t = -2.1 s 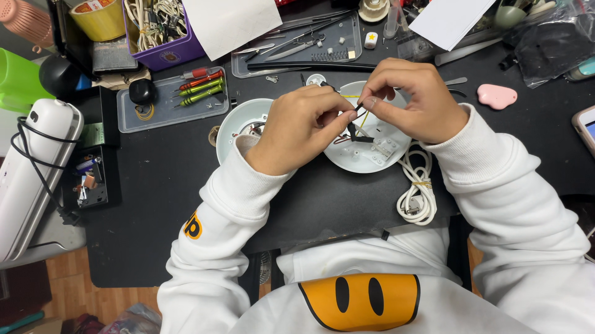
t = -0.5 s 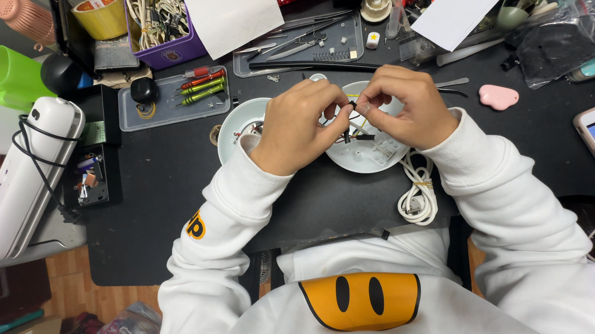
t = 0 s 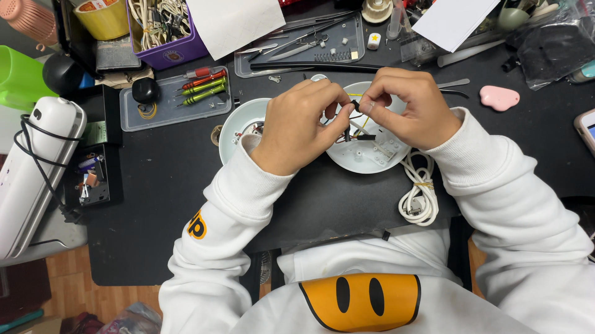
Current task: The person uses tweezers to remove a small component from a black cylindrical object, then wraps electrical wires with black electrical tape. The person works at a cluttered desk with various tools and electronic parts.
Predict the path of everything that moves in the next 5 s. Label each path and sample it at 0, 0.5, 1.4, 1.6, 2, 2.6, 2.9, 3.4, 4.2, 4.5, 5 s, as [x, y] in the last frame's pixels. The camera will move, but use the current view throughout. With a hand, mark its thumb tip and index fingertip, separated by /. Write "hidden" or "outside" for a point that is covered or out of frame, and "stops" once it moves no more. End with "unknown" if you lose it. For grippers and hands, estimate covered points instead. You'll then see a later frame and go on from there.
left hand: [348, 104]/[344, 110] [349, 111]/[345, 113] [349, 117]/[347, 117] [353, 116]/[348, 116] [354, 119]/[349, 121] stops
right hand: [362, 101]/[367, 110] [361, 104]/[367, 112] [368, 99]/[365, 99] [357, 112]/[358, 107] [359, 102]/[361, 103] [358, 103]/[363, 108] [359, 104]/[363, 101] [375, 85]/[357, 108] [365, 91]/[362, 106] [362, 102]/[362, 106] [360, 104]/[359, 105]

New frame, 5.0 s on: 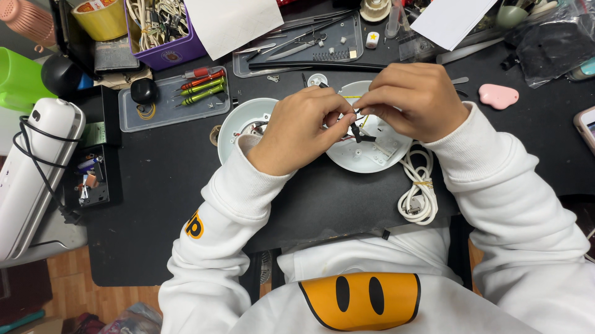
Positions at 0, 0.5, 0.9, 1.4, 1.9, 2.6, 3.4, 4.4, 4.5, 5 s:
right hand: [358, 103]/[358, 104] [381, 77]/[360, 98] [384, 77]/[359, 100] [365, 102]/[362, 105] [357, 108]/[363, 106] [358, 111]/[358, 110] [356, 98]/[355, 100] [352, 106]/[356, 107] [352, 106]/[357, 107] [360, 104]/[364, 101]

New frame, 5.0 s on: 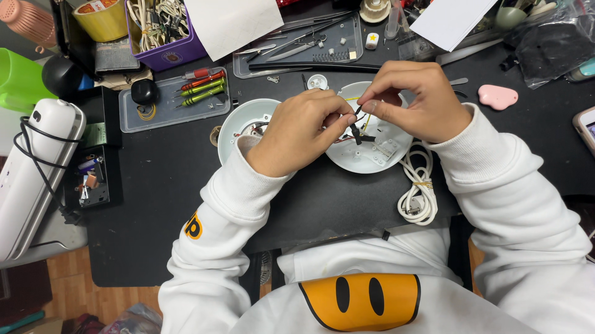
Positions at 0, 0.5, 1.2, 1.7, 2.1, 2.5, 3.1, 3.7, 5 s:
electrical wires with black taped splice: [357, 113] [356, 115] [354, 117] [353, 113] [351, 114] [351, 114] [351, 124] [351, 130] [352, 122]
left hand: [353, 117]/[347, 123] [346, 116]/[346, 121] [347, 118]/[345, 124] [346, 115]/[347, 118] [341, 116]/[345, 117] [340, 117]/[346, 116] [340, 128]/[346, 123] [339, 132]/[349, 130] [327, 132]/[351, 120]
right hand: [360, 105]/[363, 102] [362, 109]/[364, 108] [358, 114]/[359, 113] [359, 112]/[359, 109] [364, 113]/[361, 107] [366, 115]/[365, 110] [360, 120]/[365, 116] [356, 127]/[363, 118] [359, 119]/[362, 118]

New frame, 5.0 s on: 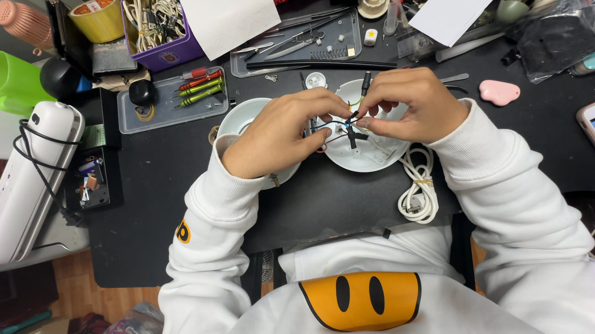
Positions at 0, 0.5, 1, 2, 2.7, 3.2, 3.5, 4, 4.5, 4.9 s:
electrical wires with black taped splice: [351, 121] [350, 120] [350, 113] [357, 102] [360, 92] [349, 95] [348, 95] [347, 95] [352, 104] [351, 103]
short black insulating sleeve: hidden hidden hidden hidden hidden [225, 77] [256, 65] [301, 85] [333, 84] [338, 91]
left hand: [325, 131]/[350, 119] [324, 135]/[350, 117] [317, 142]/[334, 113] [275, 99]/[279, 93] [240, 99]/[234, 107] [230, 87]/[222, 96] [263, 74]/[256, 77] [306, 99]/[304, 91] [328, 95]/[333, 83] [334, 102]/[339, 92]
right hand: [358, 117]/[360, 116] [359, 116]/[360, 115] [360, 108]/[360, 109] [373, 85]/[375, 93] [393, 61]/[388, 72] [371, 71]/[371, 79] [358, 81]/[357, 77] [354, 92]/[339, 86] [350, 93]/[352, 93] [351, 90]/[354, 91]

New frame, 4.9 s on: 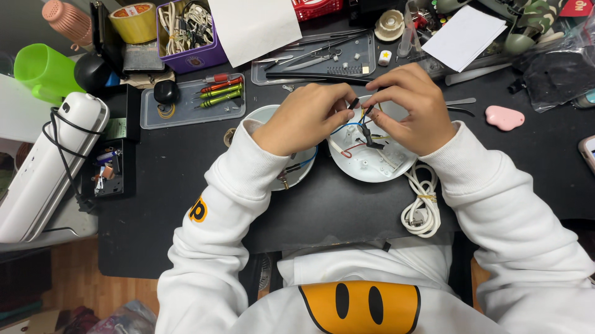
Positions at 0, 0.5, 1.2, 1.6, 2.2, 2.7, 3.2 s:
short black insulating sleeve: [353, 103] [358, 107] [359, 105] [359, 106] [355, 110] [360, 107] [363, 110]
left hand: [348, 113]/[354, 104] [351, 106]/[353, 110] [357, 109]/[361, 109] [357, 110]/[361, 111] [344, 106]/[363, 112] [357, 114]/[361, 112] [362, 113]/[358, 112]

